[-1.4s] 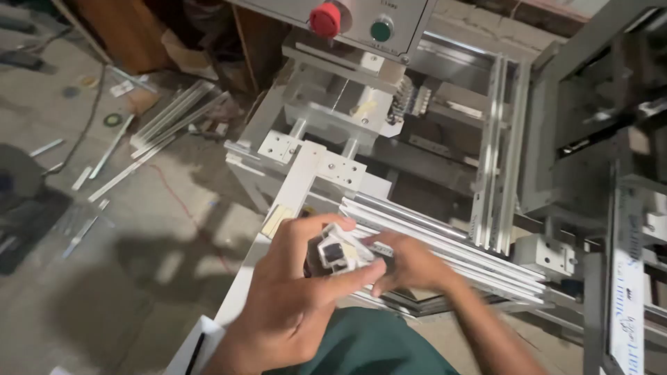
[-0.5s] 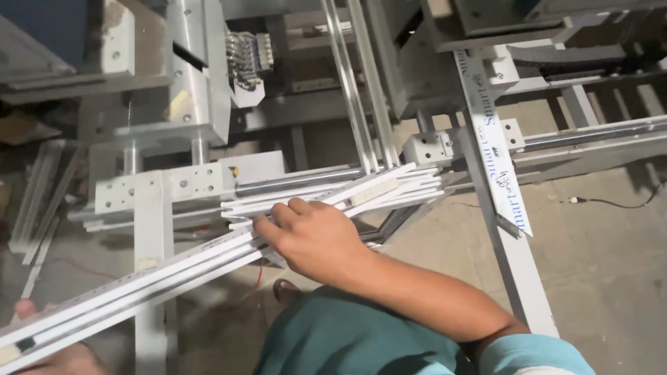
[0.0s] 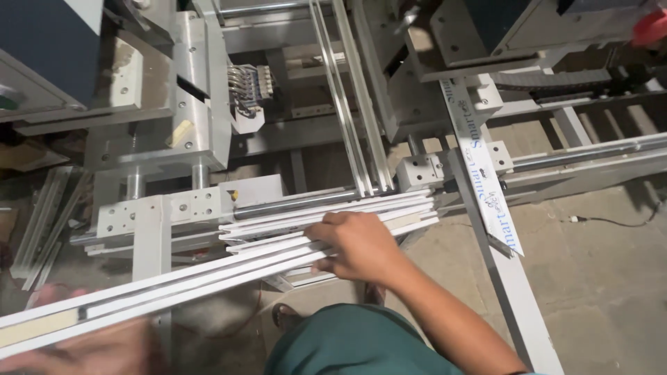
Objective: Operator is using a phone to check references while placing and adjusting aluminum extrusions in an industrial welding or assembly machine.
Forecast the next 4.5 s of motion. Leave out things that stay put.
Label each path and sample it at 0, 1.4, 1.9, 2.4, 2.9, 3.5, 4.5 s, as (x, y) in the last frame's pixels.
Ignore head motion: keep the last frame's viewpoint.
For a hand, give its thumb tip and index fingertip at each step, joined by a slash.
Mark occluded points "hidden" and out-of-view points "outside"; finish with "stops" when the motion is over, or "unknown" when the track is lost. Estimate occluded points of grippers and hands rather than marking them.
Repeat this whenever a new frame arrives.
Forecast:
white uPVC profile with printed film: (235, 271) (271, 108) (278, 45) (273, 43) (260, 37) stops
small cream block: (136, 296) (136, 296) (136, 296) (136, 296) (136, 296) (153, 292) (264, 275)
small cream block: (124, 300) (124, 300) (124, 300) (124, 300) (124, 300) (143, 291) (255, 283)
left hand: outside/(40, 331) (239, 282)/(251, 272) (240, 316)/(253, 309) unknown
right hand: (315, 272)/(309, 236) (313, 119)/(300, 89) (291, 62)/(287, 36) (278, 59)/(273, 34) (244, 260)/(241, 252) (302, 265)/(304, 253) (362, 291)/(349, 282)

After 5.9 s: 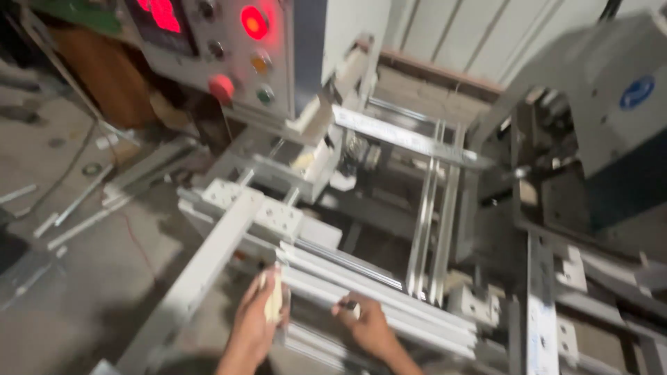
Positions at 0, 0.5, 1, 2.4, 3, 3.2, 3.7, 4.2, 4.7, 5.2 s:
small cream block: (276, 299) (245, 320) (224, 335) (364, 314) (253, 251) (209, 248) (206, 256) (203, 264) stops
small cream block: (269, 299) (236, 318) (213, 332) (353, 308) (249, 249) (239, 251) (216, 256) (195, 260) stops
small cream block: (303, 162) (303, 162) hidden (393, 322) (390, 318) (398, 316) (394, 316) (372, 311) (347, 297) (324, 281)
cream block with black end: (351, 308) (310, 149) hidden (404, 335) (402, 326) (411, 326) (408, 323) (387, 316) (363, 311) (336, 292)
right hand: (333, 310)/(337, 308) (301, 161)/(308, 139) (308, 177)/(305, 171) (393, 334)/(389, 312) (389, 322)/(383, 303) (396, 320)/(390, 302) (390, 320)/(385, 305) (370, 315)/(373, 306) (348, 315)/(349, 311) (321, 293)/(322, 292)

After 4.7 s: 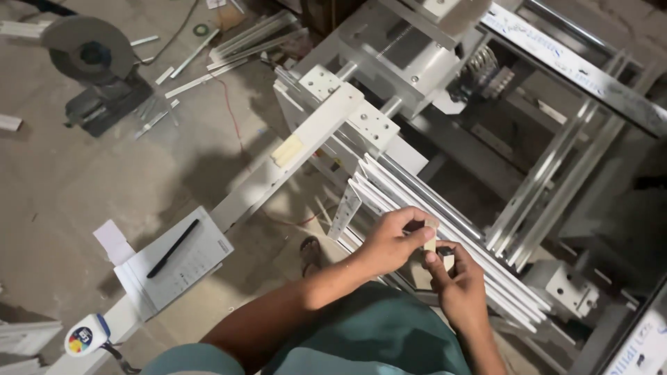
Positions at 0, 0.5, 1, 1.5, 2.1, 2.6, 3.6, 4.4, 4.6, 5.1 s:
white uPVC profile with printed film: (552, 161) (552, 161) (552, 161) (552, 161) (552, 161) (552, 161) (552, 161) (557, 139) (537, 148) (499, 208)
small cream block: (291, 153) (291, 153) (297, 141) (292, 150) (282, 158) (272, 144) (296, 127) stops
small cream block: (285, 148) (285, 148) (289, 140) (287, 153) (277, 165) (272, 155) (277, 172) (270, 164) (268, 162) (263, 158)
small cream block: (430, 235) (406, 208) (352, 178) (338, 181) (332, 190) (319, 173) (255, 146) (396, 234) (381, 239) (433, 230)
cream block with black end: (446, 256) (420, 226) (364, 194) (348, 188) (343, 197) (331, 182) (370, 193) (505, 213) (512, 226) (534, 265)
left hand: (433, 231)/(434, 225) (353, 162)/(336, 146) (289, 148)/(294, 128) (268, 156)/(305, 146) (264, 151)/(295, 153) (269, 155)/(265, 136) (266, 154)/(260, 141) (398, 227)/(407, 226) (397, 224)/(407, 219) (446, 212)/(455, 222)
right hand: (428, 255)/(429, 249) (404, 221)/(404, 221) (349, 191)/(351, 190) (330, 190)/(336, 174) (326, 195)/(331, 185) (310, 180)/(318, 171) (364, 194)/(374, 188) (491, 206)/(513, 215) (484, 212)/(502, 221) (512, 256)/(507, 265)

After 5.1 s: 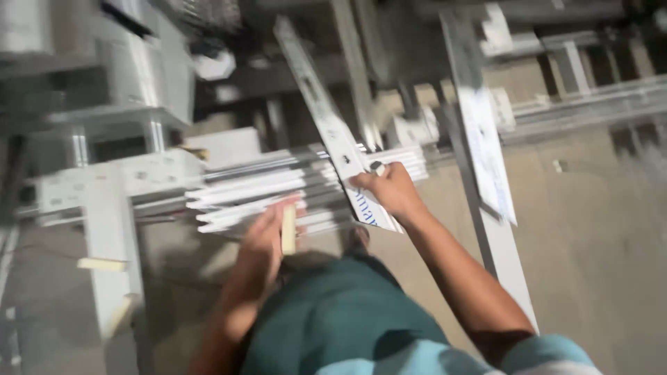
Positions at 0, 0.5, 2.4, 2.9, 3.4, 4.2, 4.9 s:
white uPVC profile with printed film: (333, 135) (364, 224) (221, 170) (199, 156) (180, 261) (192, 357) (228, 341)
cream block with black end: (377, 169) (425, 343) hidden hidden hidden (282, 341) (278, 325)
left hand: (278, 210)/(300, 202) (324, 142)/(325, 150) (264, 178)/(269, 166) (285, 202)/(278, 172) (119, 233)/(119, 158) (297, 323)/(228, 221) (325, 300)/(252, 217)
right hand: (358, 180)/(365, 186) (418, 359)/(422, 326) unknown

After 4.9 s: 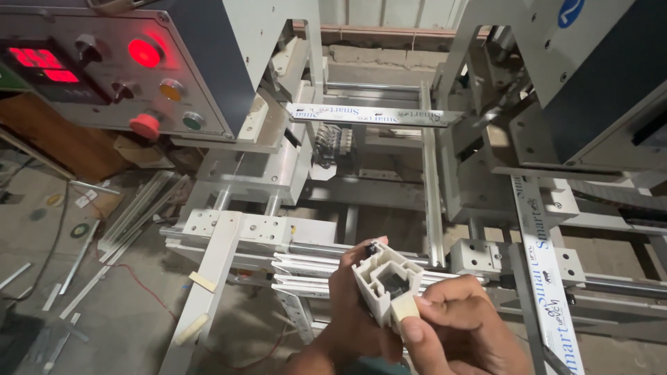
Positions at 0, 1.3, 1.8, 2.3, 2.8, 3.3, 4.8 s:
white uPVC profile with printed film: (386, 286) (389, 287) (379, 267) (373, 259) (371, 256) (371, 260) (358, 259)
cream block with black end: (402, 302) (397, 286) (381, 267) (374, 243) (371, 241) (372, 241) (361, 240)
left hand: (421, 319)/(376, 247) (405, 303)/(374, 237) (382, 281)/(367, 240) (373, 258)/(360, 221) (368, 257)/(364, 221) (365, 256)/(358, 213) (349, 257)/(346, 225)
right hand: (413, 317)/(417, 312) (416, 314)/(387, 233) (391, 293)/(373, 242) (383, 270)/(370, 234) (375, 268)/(362, 245) (378, 282)/(363, 256) (370, 276)/(360, 256)

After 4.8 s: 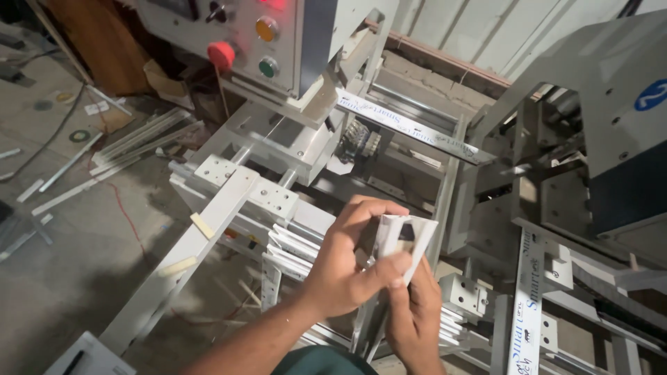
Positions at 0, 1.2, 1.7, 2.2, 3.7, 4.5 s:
white uPVC profile with printed film: (396, 255) (271, 264) (417, 154) (358, 202) (346, 245) (367, 279)
small cream block: hidden hidden (173, 220) hidden (375, 266) (402, 307)
right hand: (395, 276)/(389, 254) (348, 282)/(339, 237) (348, 206)/(333, 180) (333, 238)/(315, 241) (382, 289)/(390, 271) (399, 322)/(421, 298)

